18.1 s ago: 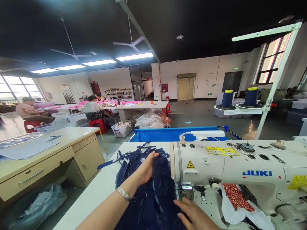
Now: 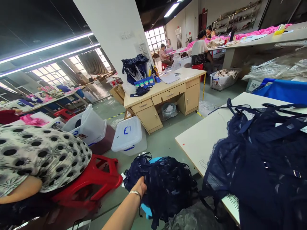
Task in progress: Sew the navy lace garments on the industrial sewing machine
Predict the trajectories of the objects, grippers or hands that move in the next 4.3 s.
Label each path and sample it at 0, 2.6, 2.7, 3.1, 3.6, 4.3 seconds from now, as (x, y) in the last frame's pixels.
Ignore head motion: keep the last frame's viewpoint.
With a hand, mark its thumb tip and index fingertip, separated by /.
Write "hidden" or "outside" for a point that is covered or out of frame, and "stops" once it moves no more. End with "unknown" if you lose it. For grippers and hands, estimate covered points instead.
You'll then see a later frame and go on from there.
bundle of navy lace garments: hidden (157, 176) (156, 175) (160, 181) (155, 186) (158, 184)

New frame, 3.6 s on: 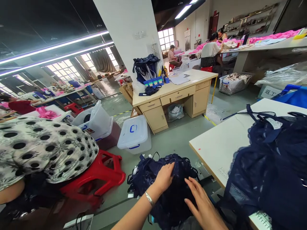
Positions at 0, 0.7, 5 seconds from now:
left hand: (170, 177)/(175, 164) (161, 202)/(168, 194) unknown

